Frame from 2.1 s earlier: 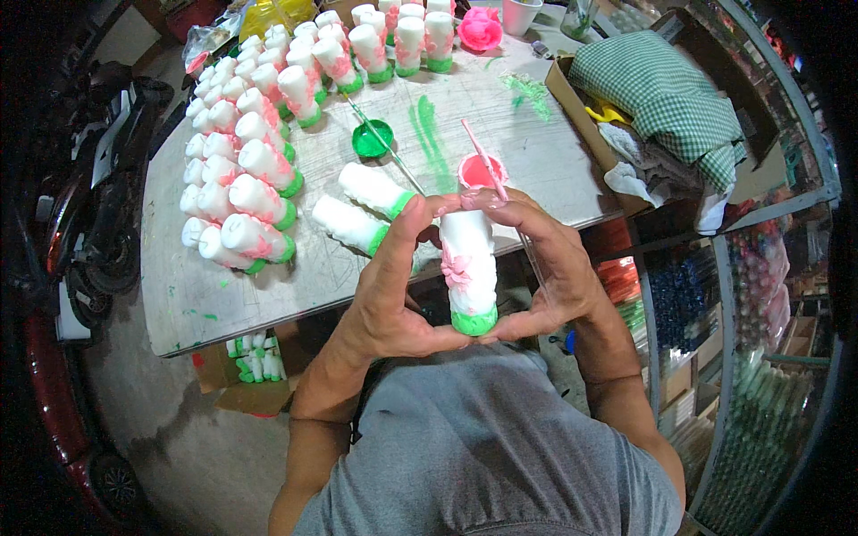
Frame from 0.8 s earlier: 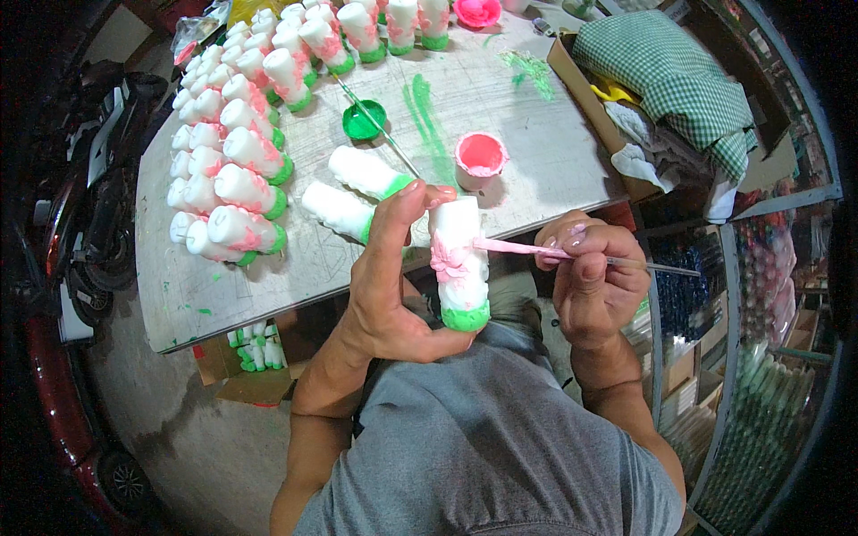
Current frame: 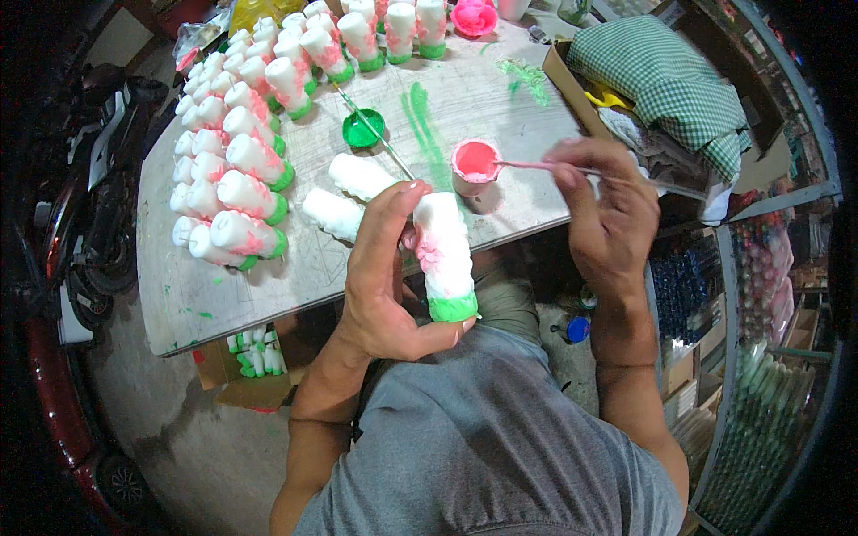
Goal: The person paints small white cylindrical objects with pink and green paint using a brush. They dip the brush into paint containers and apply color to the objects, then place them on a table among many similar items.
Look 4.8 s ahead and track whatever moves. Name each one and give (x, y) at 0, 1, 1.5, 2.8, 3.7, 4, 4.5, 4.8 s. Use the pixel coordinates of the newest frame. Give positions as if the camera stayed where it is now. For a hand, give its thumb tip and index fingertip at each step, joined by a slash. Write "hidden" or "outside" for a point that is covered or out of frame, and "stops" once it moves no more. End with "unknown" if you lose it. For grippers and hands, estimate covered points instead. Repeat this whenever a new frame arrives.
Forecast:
white candle with green end and pink flowers: (445, 257) (434, 240) (434, 241) (429, 233) (433, 229) (431, 233) (440, 244) (440, 245)
paintbrush coated in pink paint: (599, 174) (549, 138) (573, 135) (567, 259) (571, 255) stops
left hand: (450, 313)/(413, 185) (452, 305)/(403, 181) (449, 312)/(385, 167) (447, 284)/(381, 171) (453, 277)/(384, 163) (455, 286)/(387, 165) (459, 305)/(406, 177) (456, 304)/(405, 177)
right hand: (550, 166)/(559, 164) (517, 145)/(522, 136) (540, 139)/(542, 137) (545, 260)/(548, 248) (557, 252)/(559, 245) (584, 246)/(576, 237) (573, 248)/(566, 236) (566, 251)/(561, 237)

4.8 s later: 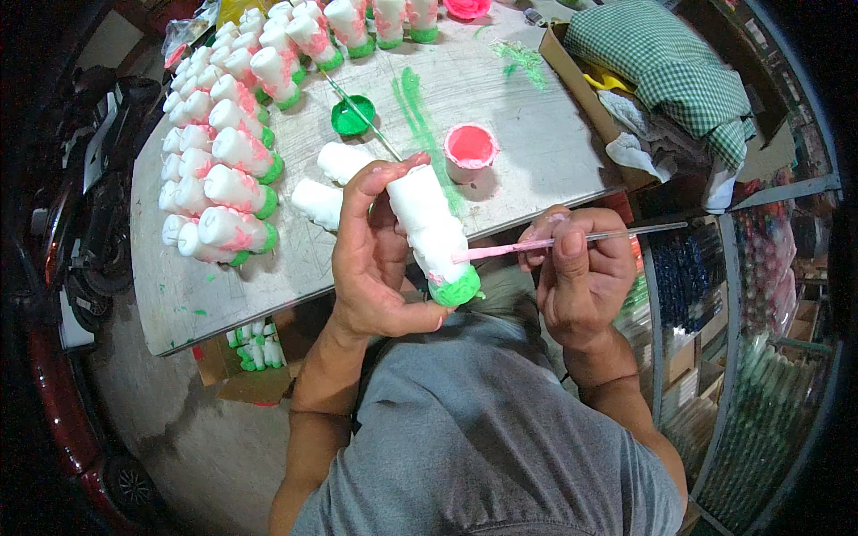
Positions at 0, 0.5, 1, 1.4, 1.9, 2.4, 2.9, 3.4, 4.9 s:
white candle with green end and pink flowers: (433, 234) (428, 233) (423, 235) (423, 237) (416, 239) (422, 228) (432, 252) (446, 234) (443, 235)
paintbrush coated in pink paint: (571, 240) (576, 236) (562, 233) (566, 236) (580, 239) (593, 242) (491, 184) (507, 171) (520, 215)
left hand: (452, 296)/(395, 164) (451, 301)/(388, 160) (442, 313)/(380, 161) (443, 319)/(382, 163) (437, 321)/(376, 160) (449, 295)/(379, 158) (431, 349)/(383, 159) (458, 310)/(384, 154) (449, 292)/(385, 147)
right hand: (567, 241)/(562, 226) (575, 233)/(567, 224) (570, 222)/(557, 221) (567, 223)/(554, 225) unknown

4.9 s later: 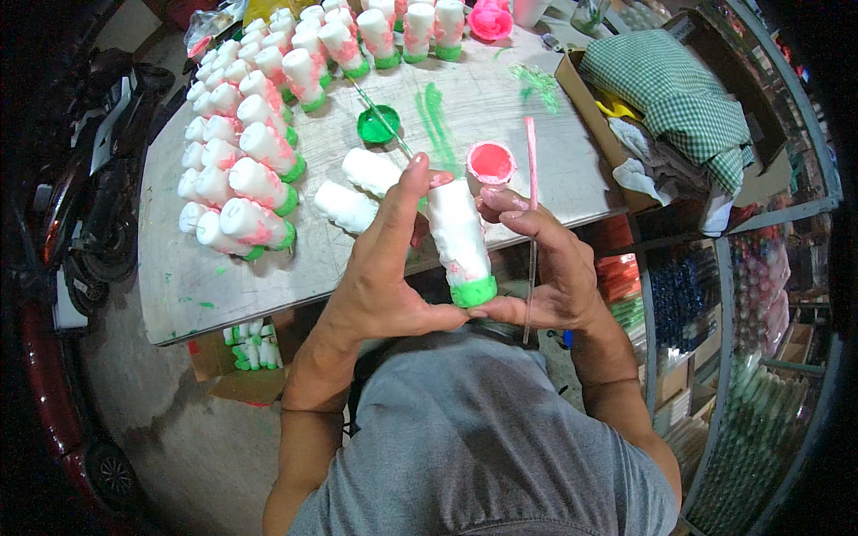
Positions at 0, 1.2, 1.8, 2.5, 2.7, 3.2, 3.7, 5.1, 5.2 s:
white candle with green end and pink flowers: (461, 243) (458, 209) (465, 202) (463, 201) (465, 205) (469, 212) (473, 217) stops
paintbrush coated in pink paint: (534, 228) (573, 155) (608, 198) (588, 262) (578, 270) (601, 237) (594, 248) (603, 233) (600, 234)
left hand: (462, 297)/(414, 156) (464, 259)/(421, 130) (467, 252)/(428, 118) (469, 247)/(422, 119) (473, 256)/(412, 115) (479, 265)/(417, 119) (481, 273)/(423, 122) (466, 264)/(440, 126) (470, 265)/(445, 125)
right hand: (480, 314)/(501, 214) (548, 151)/(543, 153) (615, 194)/(601, 192) (549, 248)/(557, 246) (542, 259)/(551, 255) (586, 240)/(592, 227) (553, 252)/(570, 236) (571, 239)/(574, 226) (572, 232)/(573, 220)

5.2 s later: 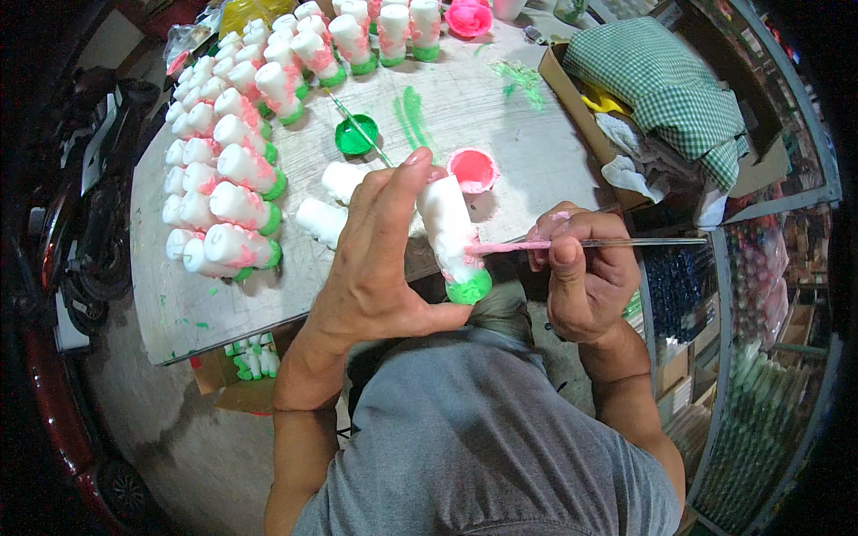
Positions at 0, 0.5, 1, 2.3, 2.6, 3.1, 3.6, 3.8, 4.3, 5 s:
white candle with green end and pink flowers: (454, 239) (452, 245) (454, 246) (461, 245) (437, 233) (441, 223) (443, 226) stops
paintbrush coated in pink paint: (587, 244) (586, 255) (590, 277) (590, 255) (525, 156) (568, 163) (578, 226) (588, 228) (578, 245) (554, 306)
left hand: (455, 277)/(417, 142) (452, 281)/(419, 143) (456, 289)/(427, 158) (464, 293)/(423, 173) (447, 272)/(386, 159) (450, 265)/(400, 158) (448, 267)/(394, 152) (450, 274)/(398, 161) (451, 267)/(398, 153) (449, 270)/(410, 150)
right hand: (558, 243)/(559, 229) (542, 255)/(547, 239) (545, 269)/(556, 257) (558, 250)/(564, 242) (497, 172)/(509, 167) (526, 169)/(533, 165) (547, 226)/(545, 214) (556, 230)/(551, 217) (541, 245)/(542, 233) (513, 306)/(514, 284)

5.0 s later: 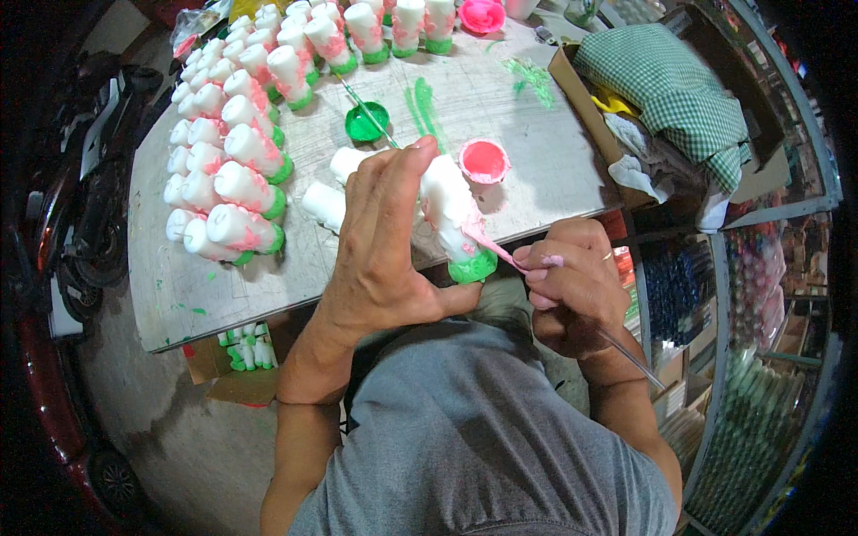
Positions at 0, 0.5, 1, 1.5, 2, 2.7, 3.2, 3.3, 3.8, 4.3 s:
paintbrush coated in pink paint: (563, 297) (588, 219) (577, 289) (567, 293) (569, 310) (590, 220) (594, 249) (586, 278) (592, 279) (599, 246)
left hand: (458, 259)/(428, 134) (463, 265)/(432, 145) (461, 267)/(434, 149) (459, 271)/(445, 156) (461, 271)/(460, 161) (460, 274)/(467, 160) (463, 276)/(456, 151) (463, 275)/(456, 151) (463, 277)/(454, 150) (465, 284)/(439, 156)
right hand: (520, 298)/(525, 273) (567, 221)/(562, 209) (528, 290)/(536, 265) (525, 287)/(528, 263) (507, 294)/(520, 270) (558, 215)/(554, 205) (550, 244)/(554, 231) (530, 259)/(542, 246) (537, 261)/(543, 255) (563, 243)/(569, 229)

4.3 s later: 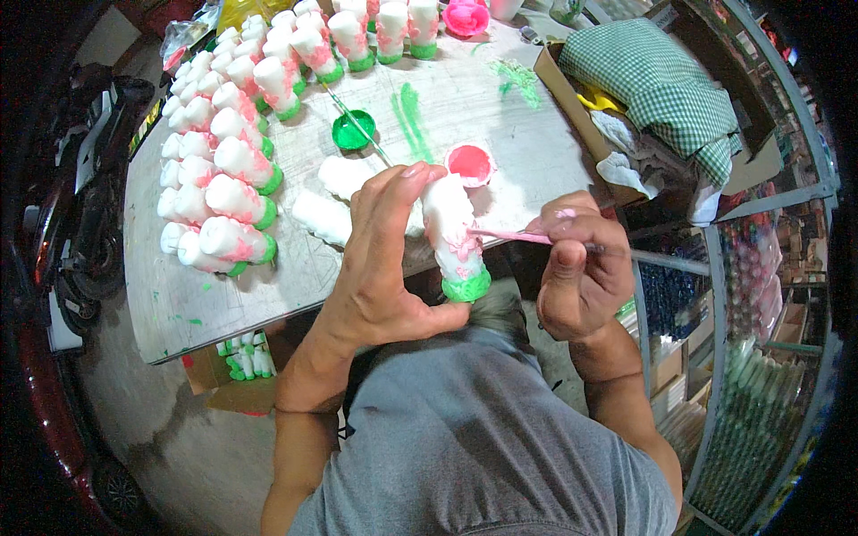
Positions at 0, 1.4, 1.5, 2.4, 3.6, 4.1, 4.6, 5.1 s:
white candle with green end and pink flowers: (454, 237) (442, 239) (441, 238) (433, 232) (445, 243) (445, 247) (450, 250) (452, 251)
paintbrush coated in pink paint: (586, 245) (508, 138) (492, 125) (569, 218) (571, 211) (577, 229) (579, 242) (582, 199)
left hand: (454, 288)/(421, 162) (454, 295)/(380, 159) (452, 294)/(379, 160) (441, 282)/(399, 162) (456, 300)/(403, 163) (448, 301)/(411, 174) (451, 299)/(428, 178) (454, 300)/(436, 185)
right hand: (549, 244)/(555, 230) (497, 152)/(505, 147) (484, 153)/(492, 148) (534, 217)/(534, 203) (566, 205)/(554, 198) (522, 223)/(529, 211) (532, 237)/(539, 227) (562, 195)/(550, 188)

